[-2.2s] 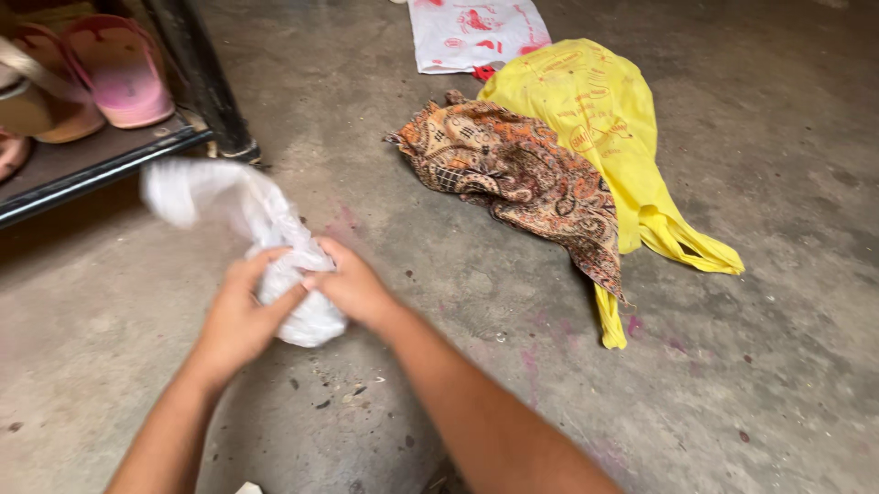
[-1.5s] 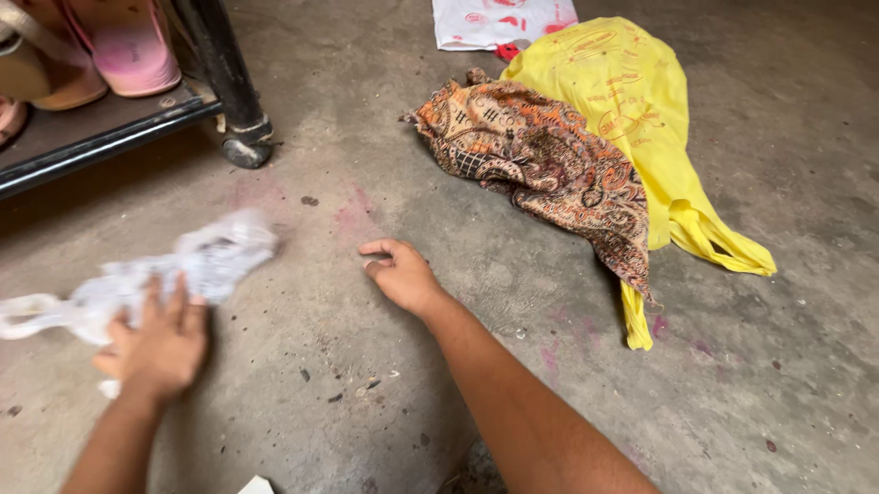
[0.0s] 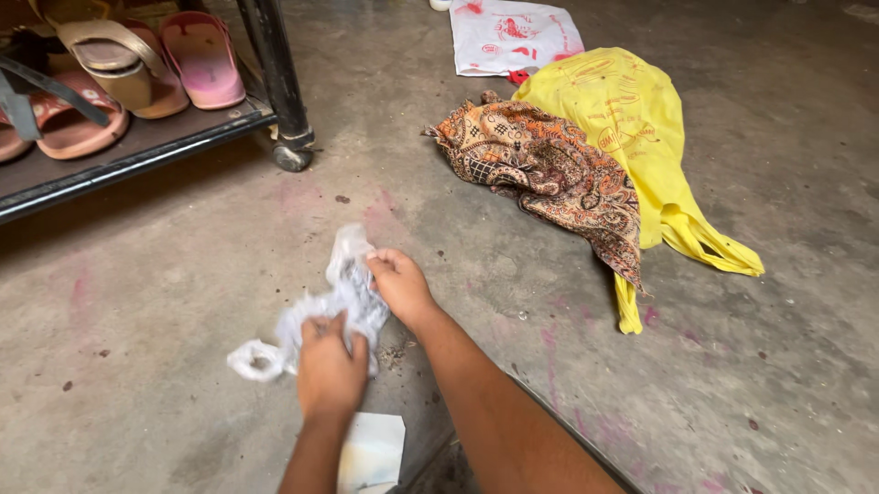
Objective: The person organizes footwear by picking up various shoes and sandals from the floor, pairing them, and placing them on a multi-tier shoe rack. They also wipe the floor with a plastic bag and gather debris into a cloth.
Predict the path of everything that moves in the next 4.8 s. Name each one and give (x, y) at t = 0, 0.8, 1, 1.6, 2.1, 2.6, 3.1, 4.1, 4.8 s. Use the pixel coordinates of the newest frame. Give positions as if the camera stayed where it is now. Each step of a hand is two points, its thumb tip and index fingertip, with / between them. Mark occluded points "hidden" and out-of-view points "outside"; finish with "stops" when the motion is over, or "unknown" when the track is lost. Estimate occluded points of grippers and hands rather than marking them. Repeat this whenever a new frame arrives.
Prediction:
white plastic bag: (327, 305) (198, 386) (186, 363) (262, 383) (371, 349) (379, 376) (354, 329) (345, 300) (349, 296)
left hand: (353, 337)/(335, 314) (225, 413)/(200, 401) (196, 384)/(174, 365) (286, 413)/(262, 402) (373, 426)/(383, 396) (404, 468)/(418, 447) (347, 359)/(340, 319) (366, 330)/(359, 301) (369, 329)/(358, 301)
right hand: (365, 258)/(362, 264) (299, 491)/(279, 486) (290, 489)/(262, 457) (336, 402)/(329, 393) (420, 303)/(417, 296) (351, 335)/(348, 325) (382, 335)/(380, 318) (493, 268)/(507, 230) (609, 218)/(664, 197)

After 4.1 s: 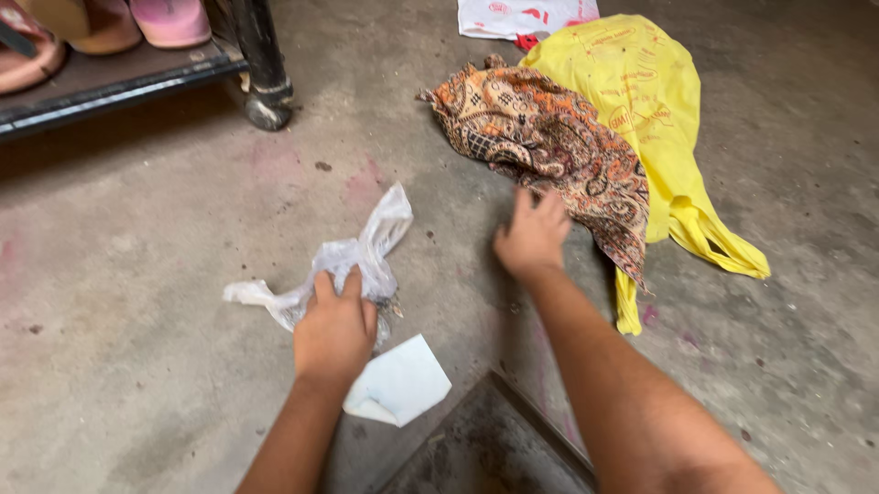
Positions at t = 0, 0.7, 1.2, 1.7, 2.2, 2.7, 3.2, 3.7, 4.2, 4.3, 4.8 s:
white plastic bag: (341, 268) (344, 263) (349, 265) (337, 279) (327, 285) (291, 264) (362, 249) (337, 219) (482, 337) (497, 356) (381, 305)
orange and brown patterned cloth: (549, 140) (554, 135) (647, 94) (615, 180) stops
white piece of paper: (398, 381) (398, 381) (398, 381) (398, 381) (391, 391) (494, 334) (553, 327) (538, 270) stops
left hand: (366, 302)/(356, 269) (369, 300)/(354, 269) (369, 306)/(356, 276) (354, 319)/(346, 282) (342, 324)/(336, 290) (317, 294)/(302, 273) (369, 284)/(371, 250) (342, 257)/(332, 213) (450, 356)/(476, 332) (465, 360)/(492, 335) (352, 325)/(381, 301)
right hand: (502, 232)/(518, 190) (624, 178)/(684, 156) (736, 15)/(768, 8) (411, 320)/(427, 305) (413, 431)/(379, 340) (515, 324)/(512, 306) (555, 294)/(543, 296) (589, 297)/(579, 294) (527, 480)/(515, 424) (523, 467)/(511, 412) (517, 466)/(502, 414)

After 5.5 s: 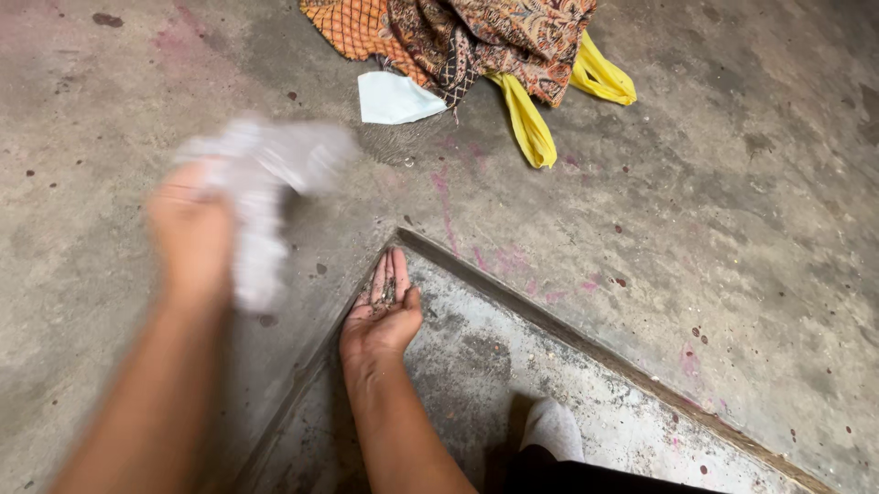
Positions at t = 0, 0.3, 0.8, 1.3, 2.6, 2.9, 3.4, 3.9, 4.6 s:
white plastic bag: (258, 178) (171, 142) (434, 249) (165, 236) (280, 172) outside outside hidden outside
small pile of dirt and debris: (383, 298) (405, 282) (377, 288) (347, 295) hidden hidden hidden hidden hidden
left hand: (225, 191)/(236, 172) (144, 172)/(155, 136) (396, 241)/(422, 219) (128, 274)/(137, 229) (215, 220)/(227, 183) outside outside unknown
right hand: (417, 291)/(393, 249) (418, 284)/(393, 242) (416, 279)/(389, 242) (403, 281)/(380, 240) (311, 175)/(288, 212) outside/(24, 270) outside outside outside

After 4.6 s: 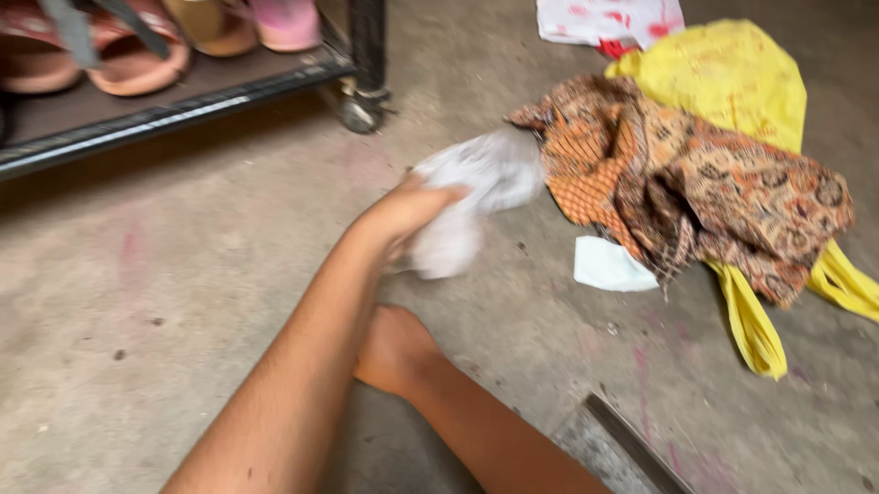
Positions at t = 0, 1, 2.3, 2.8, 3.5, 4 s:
white plastic bag: (464, 189) (578, 214) stops
left hand: (459, 194)/(451, 185) (341, 270)/(371, 263) outside outside outside unknown
right hand: (342, 343)/(347, 334) (367, 277)/(328, 287) unknown

